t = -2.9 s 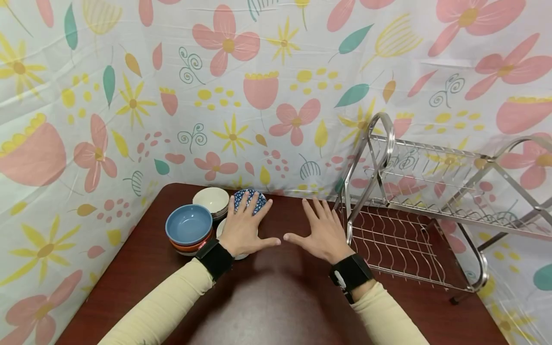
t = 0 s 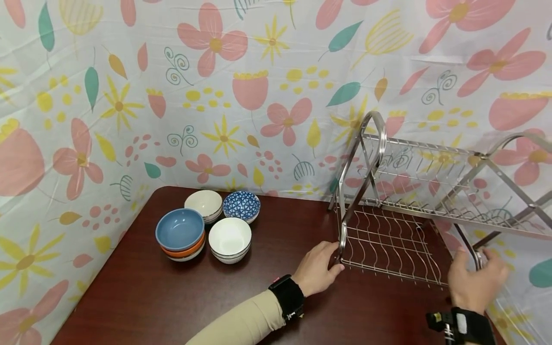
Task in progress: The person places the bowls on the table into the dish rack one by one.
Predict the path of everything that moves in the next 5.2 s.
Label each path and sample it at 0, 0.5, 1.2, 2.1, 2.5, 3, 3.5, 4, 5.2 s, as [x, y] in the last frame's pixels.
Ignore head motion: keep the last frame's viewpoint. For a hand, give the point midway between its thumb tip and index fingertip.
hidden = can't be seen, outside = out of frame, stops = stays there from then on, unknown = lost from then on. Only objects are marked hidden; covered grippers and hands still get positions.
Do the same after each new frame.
two-tier metal dish rack: [430, 205] [430, 205] [430, 204] [423, 205] [419, 205] [414, 204] [409, 203] [403, 202] [392, 199]
left hand: [351, 255] [350, 253] [350, 253] [343, 254] [340, 254] [336, 254] [331, 255] [326, 254] [315, 253]
right hand: [486, 251] [485, 259] [483, 263] [476, 267] [474, 265] [469, 263] [463, 262] [458, 259] [444, 254]

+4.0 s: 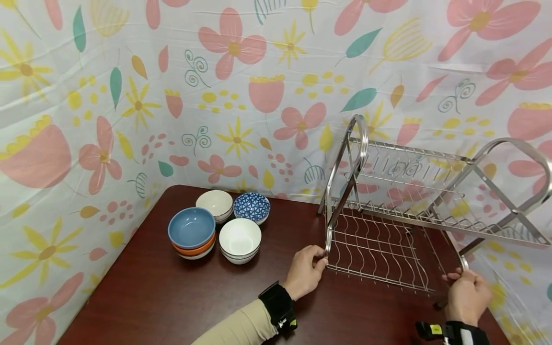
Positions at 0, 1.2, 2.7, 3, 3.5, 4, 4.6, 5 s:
two-tier metal dish rack: [417, 210] [405, 207] [392, 204] [388, 202] [383, 201] stops
left hand: [336, 259] [325, 258] [313, 255] [309, 254] [306, 253] [305, 253] [305, 252] [300, 251]
right hand: [473, 270] [458, 265] [442, 261] [438, 259] [434, 258] [433, 258] [432, 249] [401, 242]

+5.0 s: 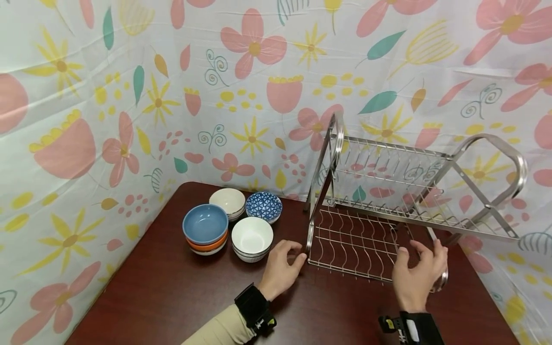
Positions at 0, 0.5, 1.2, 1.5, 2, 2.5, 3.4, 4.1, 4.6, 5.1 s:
left hand: [312, 252] [305, 254] [298, 255] [294, 255] [278, 249] [250, 239] [247, 245] [251, 246] [251, 240] [248, 241]
right hand: [417, 248] [375, 239] [337, 236] [325, 236] [318, 240] stops

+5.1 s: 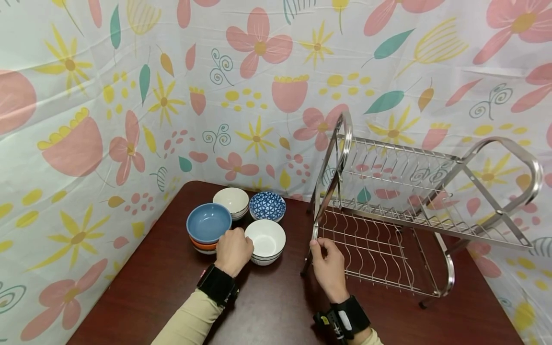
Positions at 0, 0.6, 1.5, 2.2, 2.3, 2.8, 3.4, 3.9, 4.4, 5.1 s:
white textured bowl with dark rim: [265, 240] [266, 239] [268, 237] [269, 234] [270, 234] [277, 239] [290, 245] [294, 247] [299, 251] [329, 251]
left hand: [252, 240] [253, 238] [256, 231] [256, 229] [257, 229] [263, 232] [276, 234] [281, 236] [288, 236] [303, 239]
right hand: [320, 243] [321, 244] [321, 243] [321, 243] [321, 243] [321, 243] [325, 245] [324, 245] [328, 253] [355, 247]

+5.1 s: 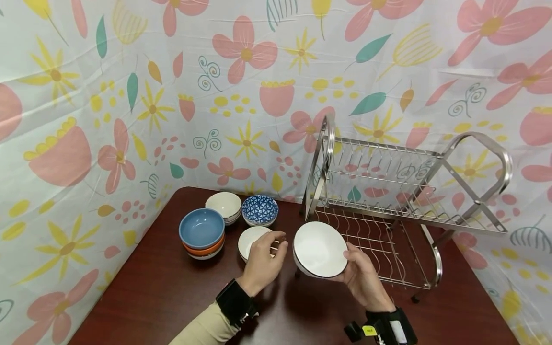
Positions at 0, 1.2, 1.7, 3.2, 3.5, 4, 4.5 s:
white textured bowl with dark rim: [320, 250] [338, 238] [340, 230] [328, 214] stops
left hand: [295, 239] [314, 252] stops
right hand: [345, 245] [369, 237] [360, 228] [337, 217] [334, 218] [331, 217] [328, 217]

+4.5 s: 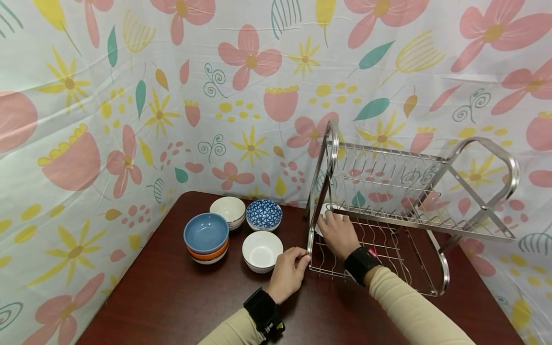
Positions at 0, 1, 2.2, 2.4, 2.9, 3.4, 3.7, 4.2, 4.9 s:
left hand: [318, 258] [319, 258] [318, 259] [318, 259] [317, 259] [317, 261] [311, 256] [287, 244] [259, 241]
right hand: [332, 222] [330, 226] [327, 229] [325, 233] [320, 240] [318, 244] stops

